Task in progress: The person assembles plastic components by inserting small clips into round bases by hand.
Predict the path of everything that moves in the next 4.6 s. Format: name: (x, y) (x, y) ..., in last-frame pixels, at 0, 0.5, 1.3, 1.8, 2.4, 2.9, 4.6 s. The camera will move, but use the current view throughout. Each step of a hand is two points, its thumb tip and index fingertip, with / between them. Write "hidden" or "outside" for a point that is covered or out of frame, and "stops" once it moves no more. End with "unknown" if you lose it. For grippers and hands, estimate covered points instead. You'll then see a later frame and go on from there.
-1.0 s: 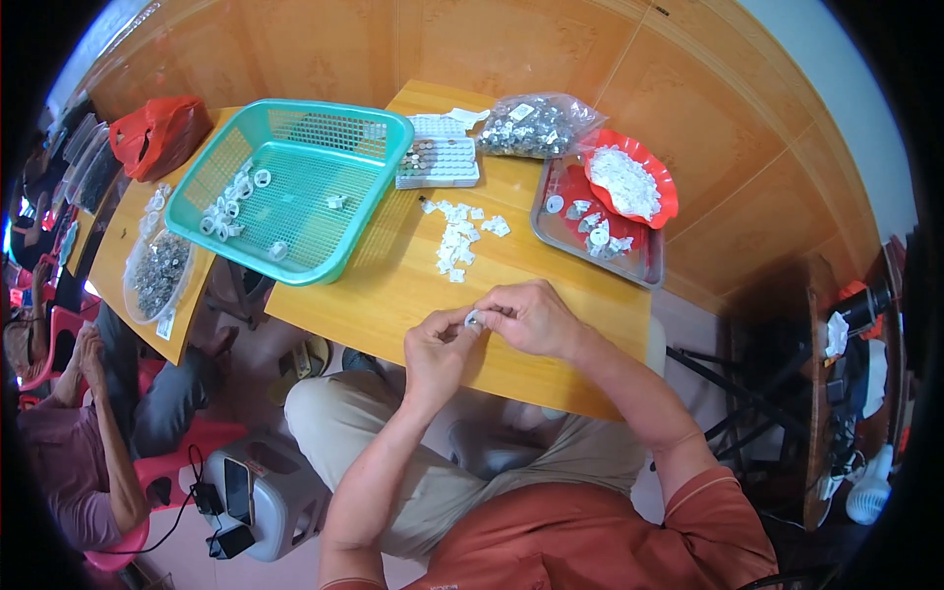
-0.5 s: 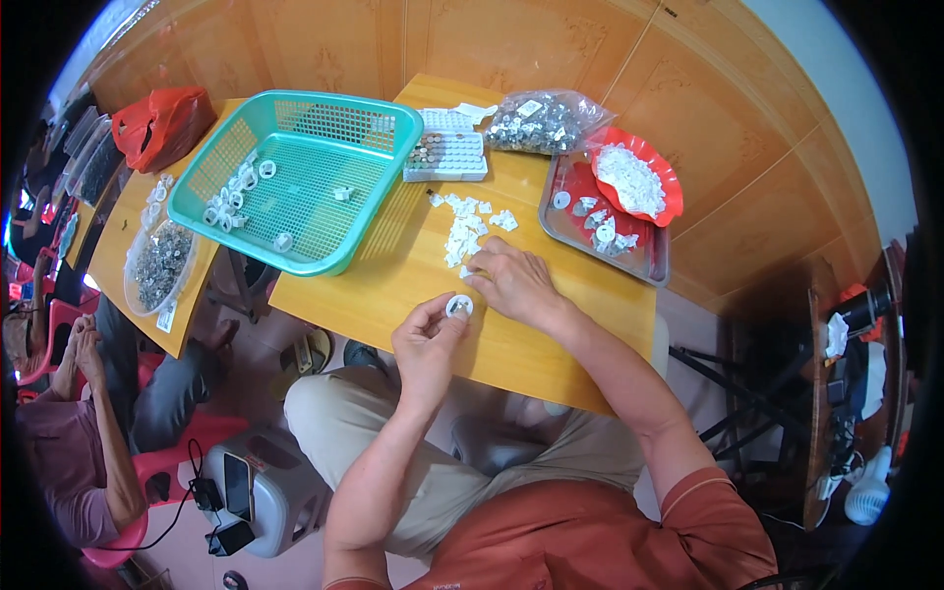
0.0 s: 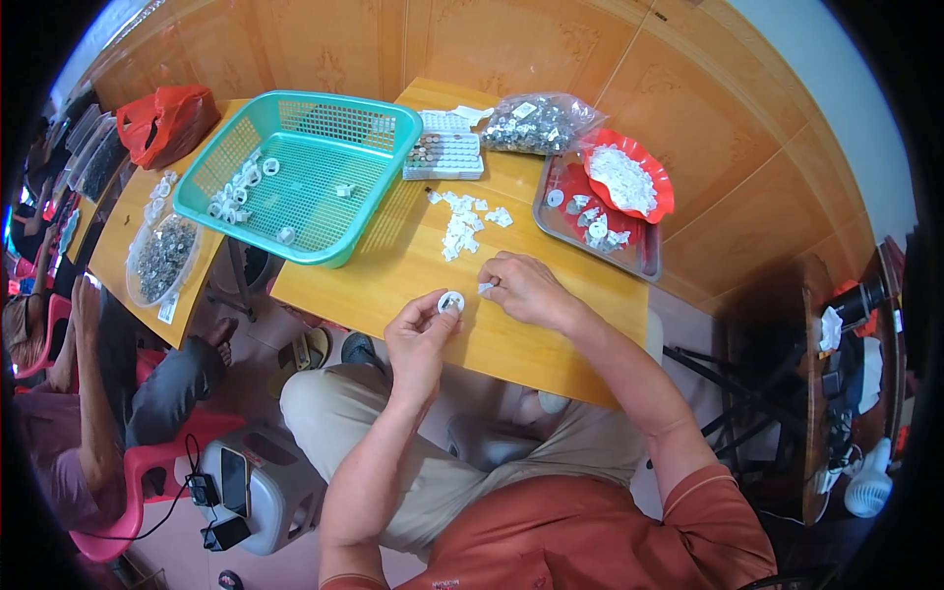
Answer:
round white plastic base: (451, 302) (454, 304) (458, 302) (459, 303) (468, 304) (472, 304) (474, 310)
left hand: (453, 309)/(447, 293) (455, 310)/(449, 291) (458, 308)/(451, 290) (460, 308)/(455, 290) (466, 309)/(460, 290) (471, 309)/(468, 292) (477, 312)/(476, 299)

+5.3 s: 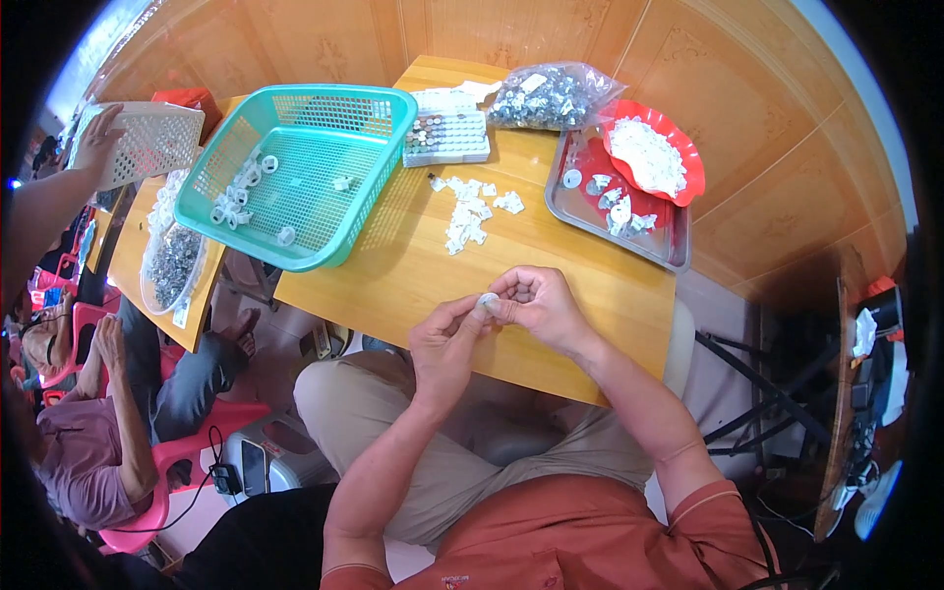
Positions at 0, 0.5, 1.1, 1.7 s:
round white plastic base: (488, 304) (485, 305) (598, 199) (598, 199)
right hand: (490, 300)/(493, 299) (498, 302)/(493, 297) (625, 209)/(622, 197) (661, 203)/(670, 202)

